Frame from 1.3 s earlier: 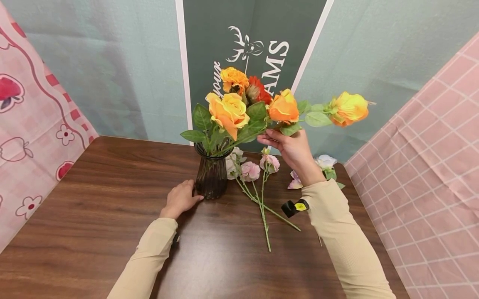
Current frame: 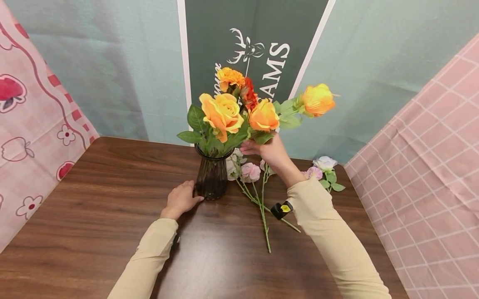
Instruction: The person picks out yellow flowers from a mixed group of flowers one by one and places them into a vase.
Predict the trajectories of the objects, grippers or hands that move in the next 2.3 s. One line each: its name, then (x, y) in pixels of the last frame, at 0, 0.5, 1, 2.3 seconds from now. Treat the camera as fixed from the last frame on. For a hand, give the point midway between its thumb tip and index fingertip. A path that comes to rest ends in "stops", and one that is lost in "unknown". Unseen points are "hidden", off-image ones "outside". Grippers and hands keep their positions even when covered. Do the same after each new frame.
yellow rose with leafy stem: (308, 104) (295, 108) (294, 112) (294, 114)
right hand: (249, 136) (239, 142) (238, 144) (241, 150)

